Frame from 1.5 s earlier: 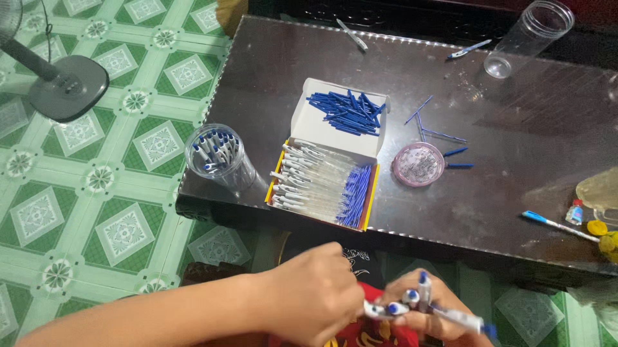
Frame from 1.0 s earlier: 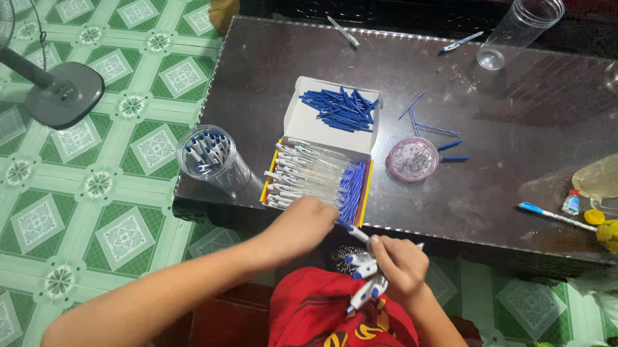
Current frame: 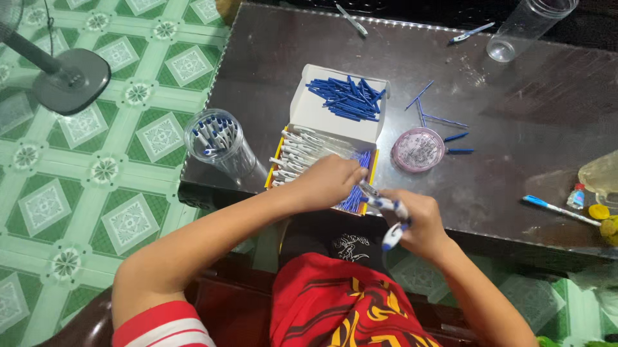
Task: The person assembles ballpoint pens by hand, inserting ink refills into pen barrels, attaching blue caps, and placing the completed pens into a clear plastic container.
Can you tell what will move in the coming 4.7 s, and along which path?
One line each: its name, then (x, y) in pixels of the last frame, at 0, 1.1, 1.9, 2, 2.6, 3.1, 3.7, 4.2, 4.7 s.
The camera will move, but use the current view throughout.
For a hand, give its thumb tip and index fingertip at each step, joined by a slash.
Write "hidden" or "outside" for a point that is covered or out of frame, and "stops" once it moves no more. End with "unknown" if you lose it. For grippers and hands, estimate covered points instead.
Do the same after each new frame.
bunch of white and clear pen barrels: (388, 212) (433, 226) (405, 215) (403, 218) (395, 222) (399, 206) (400, 218) (401, 219) (396, 195)
left hand: (367, 171)/(353, 181) (357, 127)/(349, 122) (389, 184)/(391, 183) (381, 198)/(381, 192) (383, 192)/(364, 207) (343, 96)/(339, 106) (399, 191)/(401, 190) (393, 205)/(383, 197) (351, 105)/(345, 121)
right hand: (382, 206)/(379, 201) (420, 227)/(408, 219) (383, 217)/(382, 218) (378, 223)/(380, 228) (391, 208)/(391, 199) (393, 202)/(393, 198) (373, 218)/(381, 227) (383, 221)/(386, 231) (397, 193)/(395, 191)

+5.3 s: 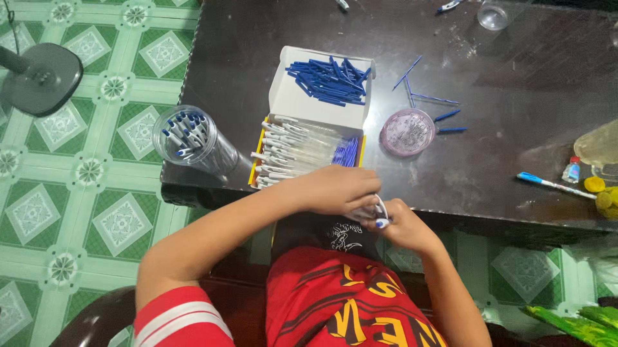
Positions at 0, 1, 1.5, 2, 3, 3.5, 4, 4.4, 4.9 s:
bunch of white and clear pen barrels: (377, 213) (366, 204) (371, 189) (370, 204) (396, 173) (398, 174) (414, 171) (429, 163) (429, 171)
blue plastic pen plunger: hidden hidden hidden hidden (358, 163) (319, 102) hidden hidden hidden
left hand: (375, 200)/(377, 192) (355, 180)/(348, 198) (319, 104)/(313, 97) (362, 198)/(358, 191) (338, 150)/(335, 167) (322, 108)/(311, 96) (376, 140)/(376, 140) (390, 153)/(394, 156) (377, 153)/(382, 155)
right hand: (362, 224)/(377, 230) (381, 206)/(373, 184) (372, 196)/(371, 192) (363, 216)/(368, 219) (400, 183)/(399, 180) (390, 180)/(393, 178) (402, 179)/(402, 170) (416, 164)/(410, 159) (424, 192)/(417, 166)

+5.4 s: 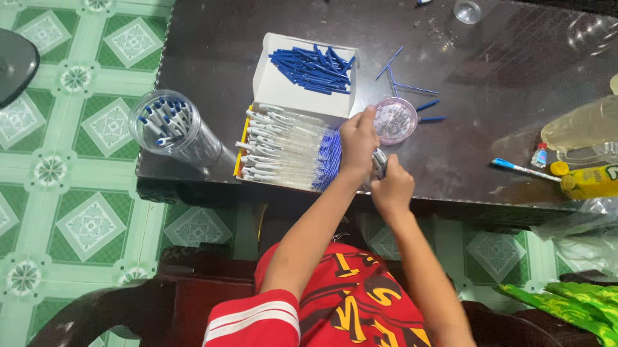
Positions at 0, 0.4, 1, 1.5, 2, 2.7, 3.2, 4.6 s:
bunch of white and clear pen barrels: (380, 164) (386, 161) (380, 165) (375, 167) (376, 162) (378, 159) (378, 158) (398, 155)
left hand: (371, 107)/(372, 131) (414, 96)/(403, 124) (436, 130)/(423, 152) (441, 100)/(419, 130) (433, 90)/(412, 120) (445, 120)/(421, 143) (436, 87)/(411, 118) (419, 69)/(396, 99)
right hand: (375, 173)/(386, 166) (373, 157)/(382, 158) (361, 163)/(368, 162) (364, 162)/(370, 158) (370, 159)/(375, 166) (368, 155)/(376, 161) (371, 158)/(376, 165) (384, 149)/(388, 152)

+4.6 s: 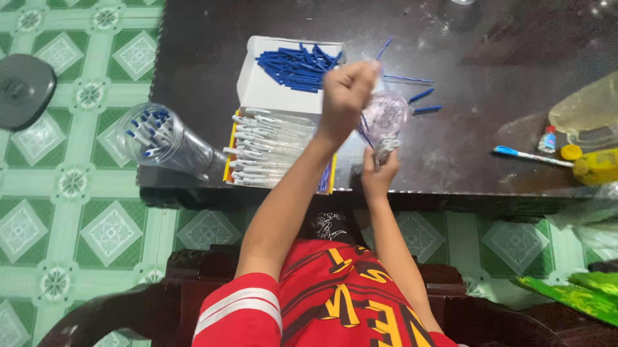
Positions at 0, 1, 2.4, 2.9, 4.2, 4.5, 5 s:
bunch of white and clear pen barrels: (385, 151) (417, 106) (387, 142) (392, 116) (411, 112) (429, 113) (449, 107)
thin blue ink refill: (366, 130) (355, 100) hidden hidden (384, 106) stops
left hand: (377, 66)/(358, 98) (344, 41)/(338, 72) (342, 121)/(336, 128) (343, 132)/(338, 119) (374, 97)/(377, 101) (371, 100)/(374, 103) (360, 89)/(366, 88)
right hand: (370, 146)/(376, 149) (412, 121)/(421, 116) (370, 148)/(377, 148) (375, 129)/(380, 129) (411, 126)/(413, 115) (420, 119)/(420, 113) (442, 114)/(438, 106)

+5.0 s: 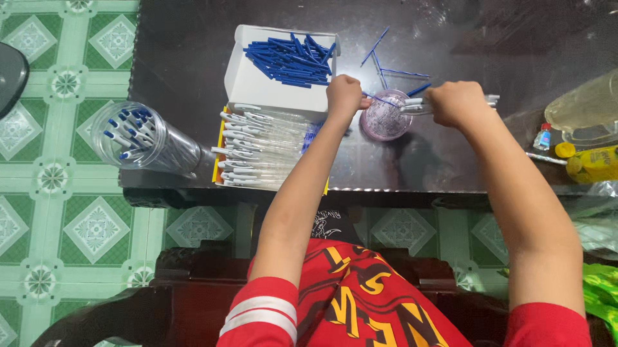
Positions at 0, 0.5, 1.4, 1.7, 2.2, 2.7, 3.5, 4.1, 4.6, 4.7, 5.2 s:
bunch of white and clear pen barrels: (447, 104) (443, 100) (390, 141) (369, 133) (311, 121) (247, 138) (251, 124) hidden hidden hidden hidden
thin blue ink refill: (380, 99) (362, 90) (318, 144) (291, 151) (212, 179) (215, 231) (229, 213) (230, 204) (256, 173) (265, 185) (331, 168)
left hand: (356, 85)/(363, 84) (342, 75)/(350, 72) (285, 130)/(290, 122) (257, 142)/(262, 134) (171, 180)/(174, 170) (191, 198)/(191, 181) (210, 173)/(214, 156) (210, 156)/(210, 135) (225, 162)/(226, 145) (246, 167)/(249, 150) (305, 150)/(305, 127)
right hand: (440, 112)/(436, 102) (430, 103)/(426, 103) (379, 134)/(371, 124) (359, 122)/(352, 111) (298, 144)/(291, 125) (250, 151)/(237, 132) (246, 132)/(238, 116) (241, 131)/(249, 105) (264, 181)/(265, 163) (275, 203)/(271, 190) (330, 177)/(331, 182)

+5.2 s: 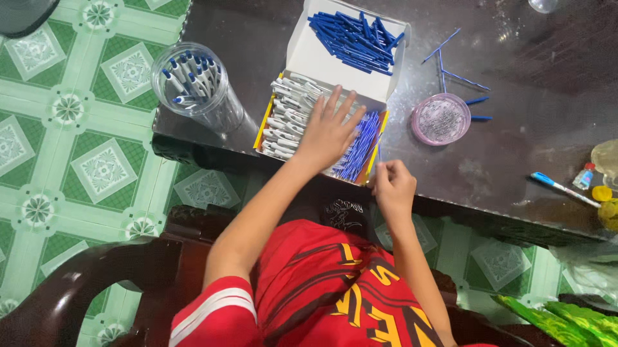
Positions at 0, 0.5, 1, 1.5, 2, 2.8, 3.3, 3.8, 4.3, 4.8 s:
clear plastic jar of pens: (200, 89) (200, 89) (200, 89) (200, 89) (200, 89) (177, 97) (212, 145) (327, 140) (394, 151) (425, 184)
left hand: (359, 131)/(365, 108) (348, 141)/(343, 106) (346, 131)/(337, 102) (353, 137)/(344, 104) (349, 138)/(339, 102) (204, 87)/(187, 62) (193, 166)/(147, 144) (228, 134)/(244, 97) (307, 120)/(317, 118) (401, 119)/(397, 121)
right hand: (377, 164)/(376, 170) (360, 154)/(368, 162) (346, 153)/(363, 138) (340, 157)/(354, 140) (339, 157)/(354, 138) (350, 150)/(367, 131) (276, 170)/(283, 94) (353, 165)/(393, 96) (427, 176)/(492, 112) (432, 227)/(470, 188)

